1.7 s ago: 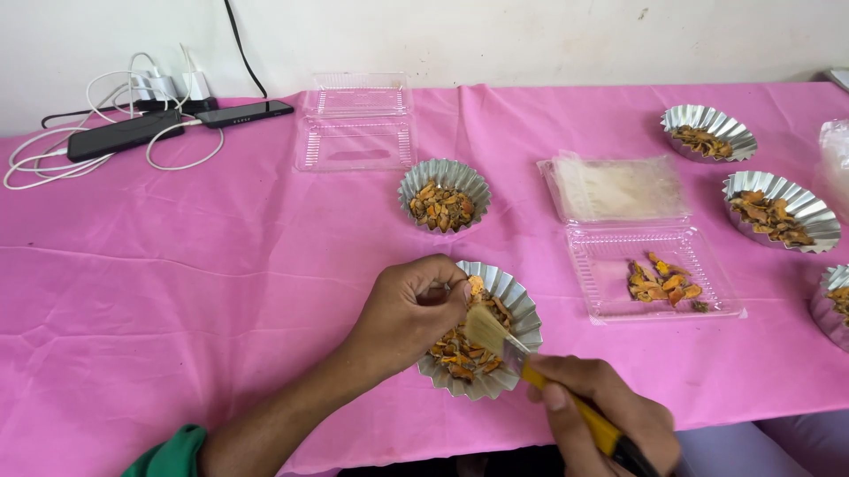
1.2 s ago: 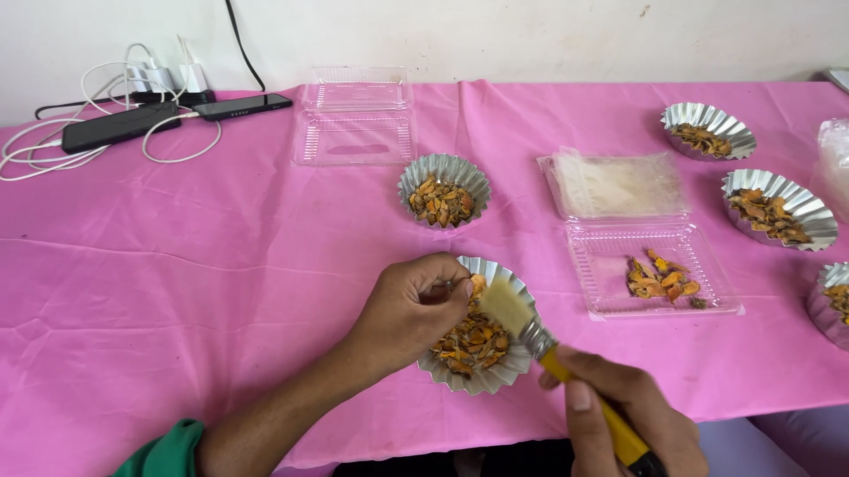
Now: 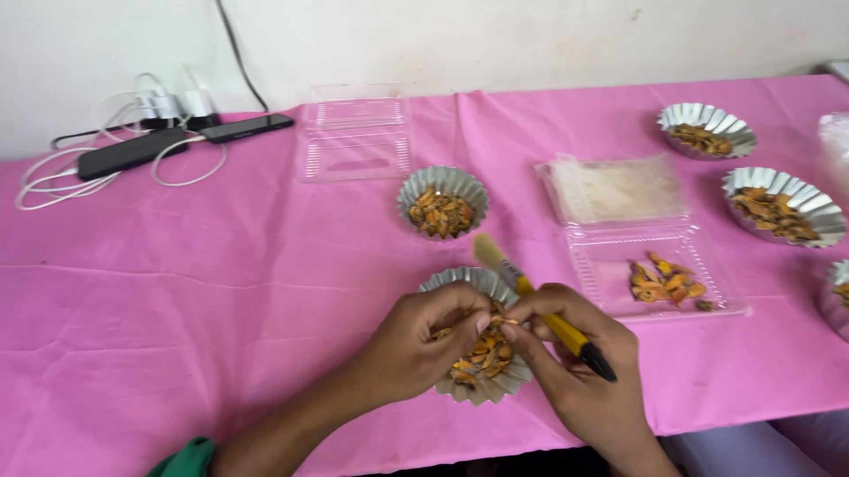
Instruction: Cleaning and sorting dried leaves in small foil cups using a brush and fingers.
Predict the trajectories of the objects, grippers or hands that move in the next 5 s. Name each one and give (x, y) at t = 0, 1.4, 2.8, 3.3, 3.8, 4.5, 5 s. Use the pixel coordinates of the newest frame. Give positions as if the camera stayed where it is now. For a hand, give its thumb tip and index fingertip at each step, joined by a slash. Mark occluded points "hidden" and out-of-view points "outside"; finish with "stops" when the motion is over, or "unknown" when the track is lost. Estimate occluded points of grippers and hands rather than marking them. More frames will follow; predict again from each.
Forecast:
yellow-handled paintbrush: (533, 297) (531, 367) (763, 278) hidden hidden (597, 341) (591, 342)
pale orange dried slice: (501, 321) (466, 290) hidden hidden hidden hidden hidden
left hand: (480, 317)/(481, 328) (457, 295)/(456, 314) (443, 302)/(442, 313) (447, 307)/(451, 308) (459, 315)/(445, 329) (435, 317)/(432, 328) (439, 321)/(433, 338)
right hand: (500, 329)/(503, 320) (551, 389)/(536, 365) (758, 287)/(715, 267) unknown

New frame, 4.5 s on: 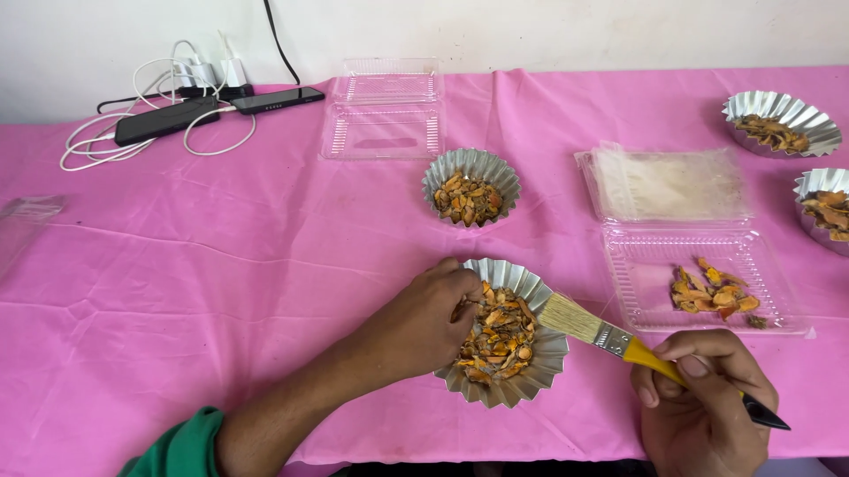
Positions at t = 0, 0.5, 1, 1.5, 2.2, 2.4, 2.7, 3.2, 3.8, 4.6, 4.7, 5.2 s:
yellow-handled paintbrush: (643, 355) (636, 356) (624, 339) (584, 333) (581, 324) (593, 349) (740, 327) (722, 293) (627, 378) (563, 370) (559, 385) (618, 365)
tan and yellow dried slice: hidden hidden hidden hidden (512, 344) (506, 340) (503, 322) (498, 295) (498, 302) (492, 293) stops
left hand: (464, 309)/(460, 320) (468, 313)/(460, 330) (496, 315)/(491, 321) (519, 370)/(536, 354) (510, 332)/(486, 355) (506, 329)/(479, 351) (500, 319)/(471, 343) (498, 307)/(470, 329) (491, 293)/(474, 319) (486, 287)/(491, 311) (485, 287)/(482, 314) (487, 287)/(476, 314)
right hand: (691, 364)/(666, 351) (679, 365)/(657, 352) (659, 366)/(636, 350) (536, 374)/(542, 351) (531, 378)/(527, 354) (578, 400)/(558, 362) (767, 359)/(743, 328) (748, 309)/(734, 299) (662, 447)/(620, 384) (610, 417)/(581, 382) (597, 416)/(556, 389) (626, 419)/(590, 392)

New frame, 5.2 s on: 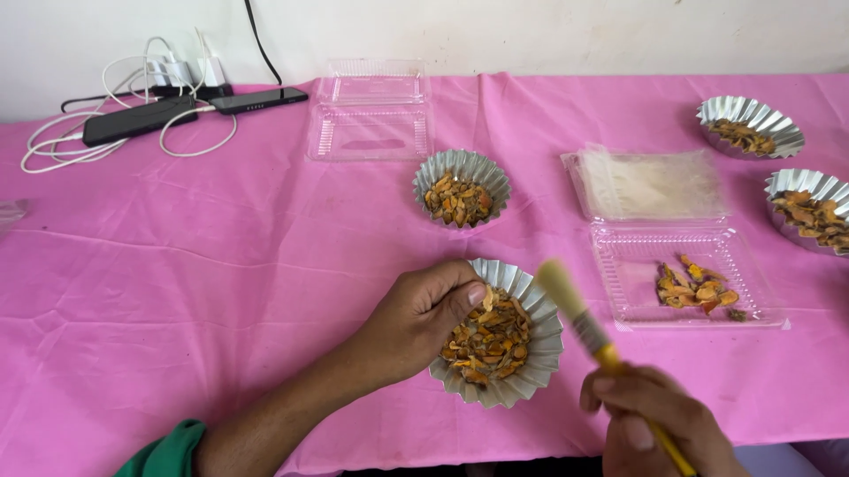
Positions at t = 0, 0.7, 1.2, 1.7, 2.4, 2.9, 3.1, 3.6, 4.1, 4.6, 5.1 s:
yellow-handled paintbrush: (612, 362) (535, 290) (542, 297) (558, 382) (542, 369) (557, 382) (571, 289) (735, 253) (703, 316) (688, 323) (681, 320)
tan and yellow dried slice: (487, 298) (499, 299) (489, 302) (484, 291) (486, 290) (487, 290) (501, 312) hidden hidden hidden hidden
left hand: (482, 288)/(471, 315) (487, 304)/(480, 321) (484, 308)/(469, 324) (476, 297)/(464, 315) (475, 297)/(472, 317) (476, 299)/(466, 319) (490, 319)/(480, 335) (486, 324)/(487, 328) (499, 353)/(478, 369) (464, 364)/(477, 373) (462, 383)/(482, 365)
right hand: (621, 414)/(585, 389) (509, 314)/(511, 302) (554, 321)/(533, 295) (606, 411)/(558, 383) (580, 409)/(540, 390) (601, 399)/(549, 387) (559, 328)/(531, 306) (681, 271)/(690, 266) (691, 341)/(676, 332) (676, 350)/(661, 341) (674, 349)/(657, 336)

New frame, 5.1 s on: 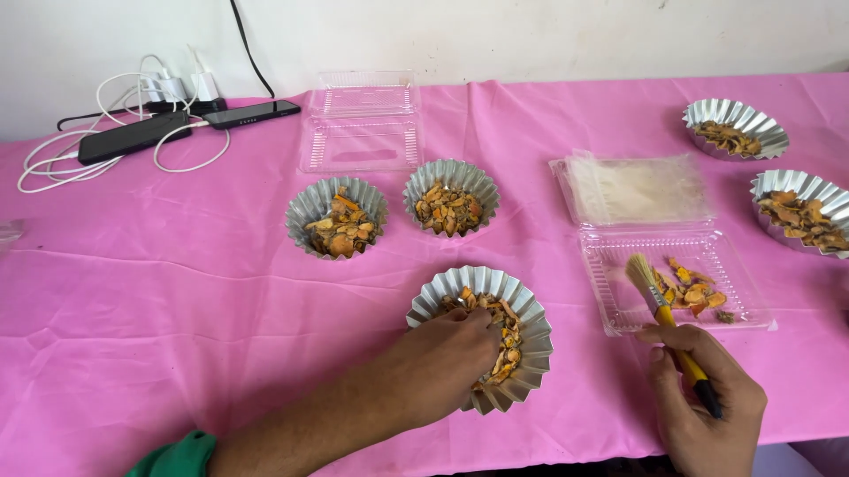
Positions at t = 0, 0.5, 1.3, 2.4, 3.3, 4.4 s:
yellow-handled paintbrush: (667, 322) (666, 320) (555, 315) (547, 311) (564, 391) (569, 388)
bright yellow-orange dried slice: hidden hidden (515, 335) (509, 336) (496, 299) (495, 298)
left hand: (455, 389)/(474, 371) (476, 339)/(467, 348) (509, 338)/(499, 353) (491, 342)/(478, 353) (487, 304)/(475, 325) (482, 309)/(471, 326)
right hand: (661, 351)/(644, 338) (662, 353)/(645, 339) (531, 345)/(531, 336) (539, 345)/(534, 332) (573, 409)/(559, 380) (579, 400)/(567, 376)

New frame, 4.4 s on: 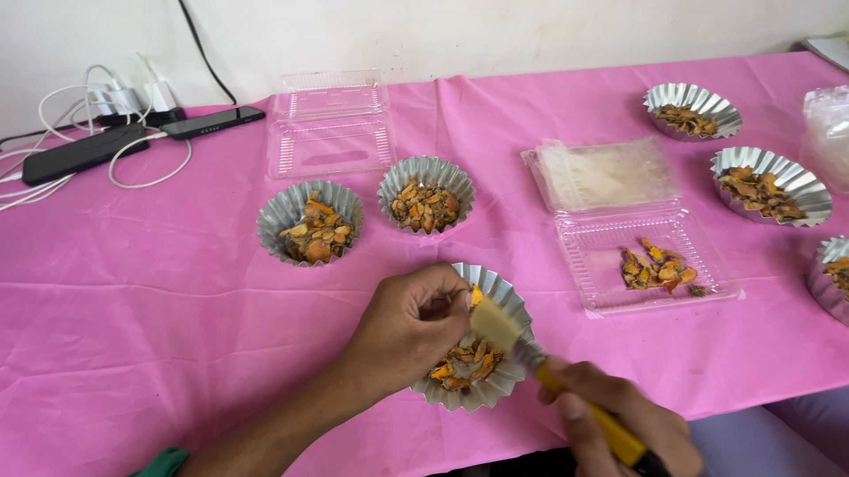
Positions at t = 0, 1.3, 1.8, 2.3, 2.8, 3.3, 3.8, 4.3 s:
yellow-handled paintbrush: (554, 379) (511, 307) (593, 355) (533, 378) (575, 394) (547, 386) (529, 290) (721, 245)
bright yellow-orange dried slice: (476, 295) (485, 314) (470, 305) (470, 306) (470, 306) (476, 314) (484, 322) hidden
left hand: (463, 307)/(454, 325) (475, 315)/(468, 332) (458, 322)/(444, 330) (456, 318)/(441, 329) (457, 325)/(443, 332) (461, 322)/(445, 333) (477, 332)/(466, 346) (446, 312)/(442, 324)
right hand: (565, 390)/(552, 367) (498, 319)/(495, 309) (616, 371)/(614, 335) (562, 403)/(541, 382) (597, 424)/(580, 389) (579, 417)/(556, 393) (499, 332)/(489, 312) (658, 258)/(673, 259)

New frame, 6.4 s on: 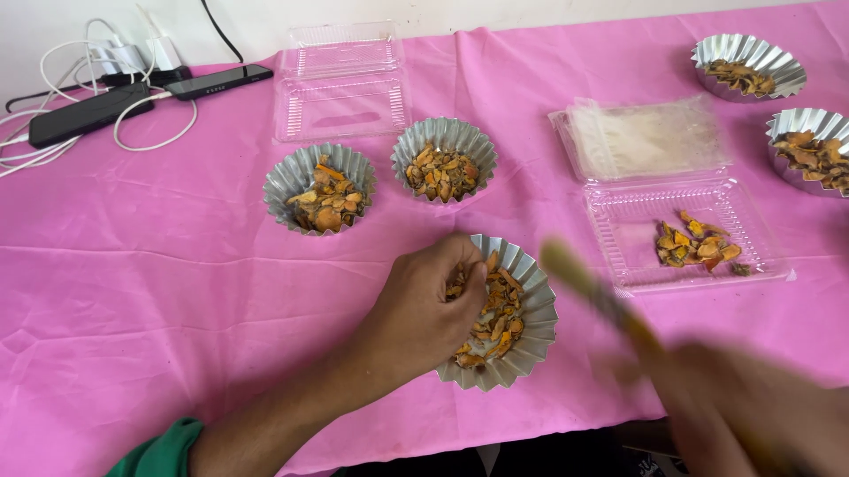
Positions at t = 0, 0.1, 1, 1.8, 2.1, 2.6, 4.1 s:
yellow-handled paintbrush: (642, 338) (603, 250) (531, 251) (564, 351) (548, 342) (553, 355) (550, 366)
left hand: (483, 273)/(471, 294) (488, 273)/(480, 295) (490, 295)/(475, 310) (476, 281)/(458, 294) (475, 283)/(464, 294) (470, 285)/(459, 295) (479, 288)/(463, 299)
right hand: (665, 370)/(601, 363) (582, 289)/(557, 271) (506, 282)/(507, 289) (645, 385)/(576, 360) (609, 388)/(559, 364) (615, 386)/(564, 371) (602, 379)/(558, 385)

